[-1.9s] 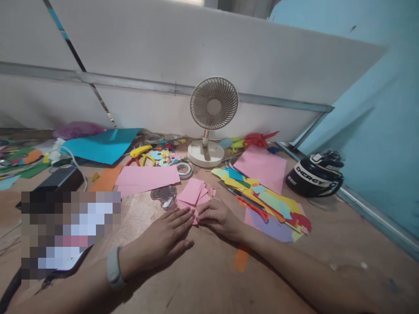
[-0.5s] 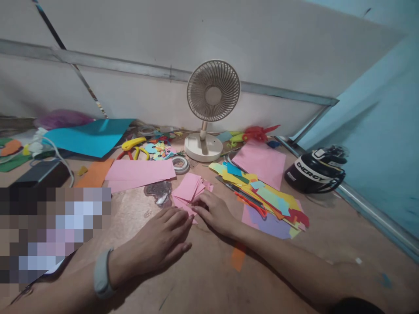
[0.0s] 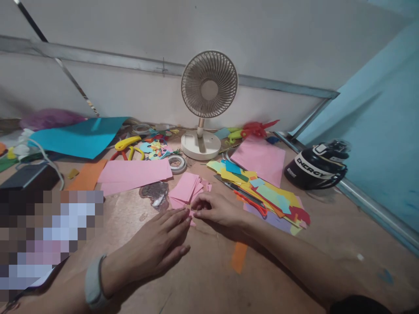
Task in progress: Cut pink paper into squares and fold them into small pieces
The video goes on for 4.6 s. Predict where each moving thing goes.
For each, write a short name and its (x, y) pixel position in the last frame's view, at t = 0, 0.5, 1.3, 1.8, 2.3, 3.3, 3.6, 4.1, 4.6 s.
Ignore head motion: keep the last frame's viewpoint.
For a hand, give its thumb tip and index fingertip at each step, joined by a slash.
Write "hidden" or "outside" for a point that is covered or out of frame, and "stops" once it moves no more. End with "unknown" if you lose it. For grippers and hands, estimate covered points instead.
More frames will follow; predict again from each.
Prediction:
left hand: (186, 247)/(195, 223) (188, 248)/(192, 226) (187, 243)/(191, 237) (187, 243)/(189, 238) (194, 257)/(191, 239) (190, 253)/(194, 233) (190, 252)/(193, 238) (190, 251)/(193, 239) (183, 236)/(191, 234)
right hand: (196, 214)/(193, 212) (193, 222)/(193, 216) (202, 212)/(195, 216) (195, 221)/(196, 221) (195, 213)/(195, 217) (200, 226)/(201, 228) (193, 214)/(205, 222) (197, 217)/(208, 224) (194, 226)/(193, 219)

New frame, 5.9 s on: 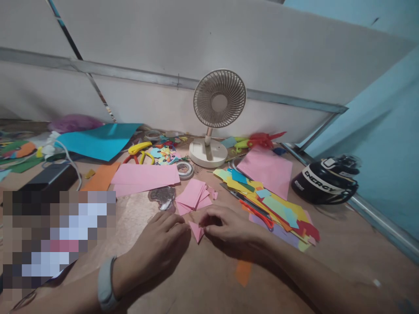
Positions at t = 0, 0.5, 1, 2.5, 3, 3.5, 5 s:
small folded pink paper: (197, 231) (192, 231) (188, 242) (196, 238) (197, 225) (196, 220) (194, 229)
left hand: (183, 236)/(189, 239) (198, 250)/(197, 246) (201, 252)/(204, 262) (208, 238)/(210, 255) (202, 226)/(208, 240) (201, 223)/(209, 231) (201, 227)/(211, 242)
right hand: (209, 230)/(202, 229) (195, 235)/(198, 238) (195, 235)/(193, 230) (195, 250)/(191, 242) (200, 220)/(199, 224) (197, 217)/(196, 220) (206, 236)/(191, 227)

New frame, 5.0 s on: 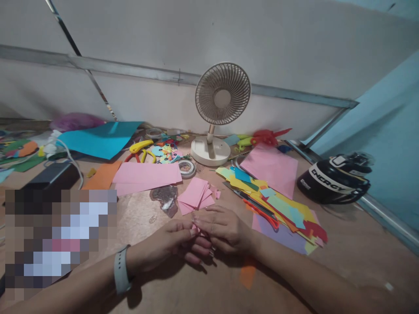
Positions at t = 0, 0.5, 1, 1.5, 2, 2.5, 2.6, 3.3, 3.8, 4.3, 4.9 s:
small folded pink paper: (196, 229) (198, 232) (200, 233) (202, 235) (202, 238) (199, 250) (199, 250) (200, 226) (198, 223) (201, 226) (200, 226)
left hand: (204, 228)/(214, 243) (201, 232)/(211, 244) (201, 233)/(211, 247) (202, 233)/(211, 249) (205, 238)/(213, 250) (212, 255)/(216, 272) (212, 255)/(216, 273) (205, 231)/(206, 235) (202, 223)/(200, 223) (203, 228)/(205, 230) (202, 227)/(202, 228)
right hand: (209, 237)/(193, 228) (212, 244)/(194, 231) (212, 243)/(194, 232) (212, 244)/(194, 233) (212, 233)/(202, 230) (200, 249)/(210, 257) (201, 248)/(209, 259) (200, 224)/(209, 239) (201, 224)/(205, 227) (205, 217)/(207, 231) (202, 224)/(205, 234)

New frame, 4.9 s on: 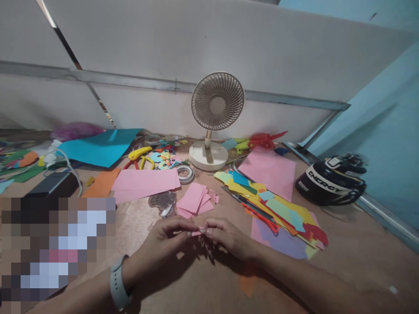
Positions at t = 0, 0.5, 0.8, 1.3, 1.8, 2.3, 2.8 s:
small folded pink paper: (198, 232) (198, 230) (200, 238) (198, 240) (197, 241) (208, 268) (209, 281)
left hand: (199, 233)/(200, 234) (196, 225)/(195, 220) (199, 229)/(197, 247) (200, 235)/(195, 257) (201, 240)/(198, 262) (212, 271)/(202, 289) (207, 285)/(202, 300)
right hand: (200, 230)/(204, 240) (200, 229)/(205, 240) (200, 237)/(204, 248) (199, 243)/(201, 251) (198, 244)/(200, 255) (211, 282)/(216, 296) (215, 298)/(223, 306)

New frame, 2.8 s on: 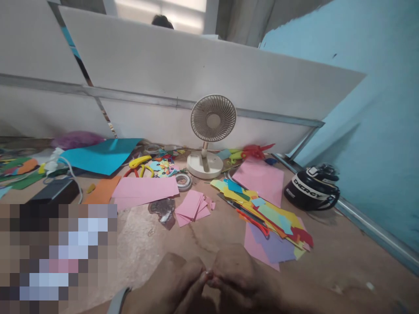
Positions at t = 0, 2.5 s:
black Energy water jug: (312, 188) (254, 237)
left hand: (207, 276)/(201, 295) (251, 270)/(229, 185)
right hand: (214, 285)/(220, 297) (243, 270)/(280, 174)

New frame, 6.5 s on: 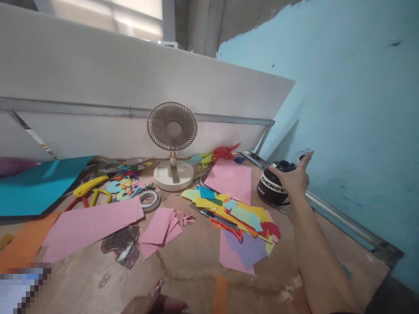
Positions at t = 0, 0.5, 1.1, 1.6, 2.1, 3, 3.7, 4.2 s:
pink paper square: (158, 226) (158, 226) (158, 226) (155, 229) (156, 225) (154, 292) (155, 301) (153, 295)
right hand: (270, 167)/(311, 155) (268, 170)/(314, 157) (201, 194)/(200, 176) (150, 248)/(156, 228) (161, 231)/(147, 226) outside (170, 307)/(166, 312) (167, 303)/(169, 306)

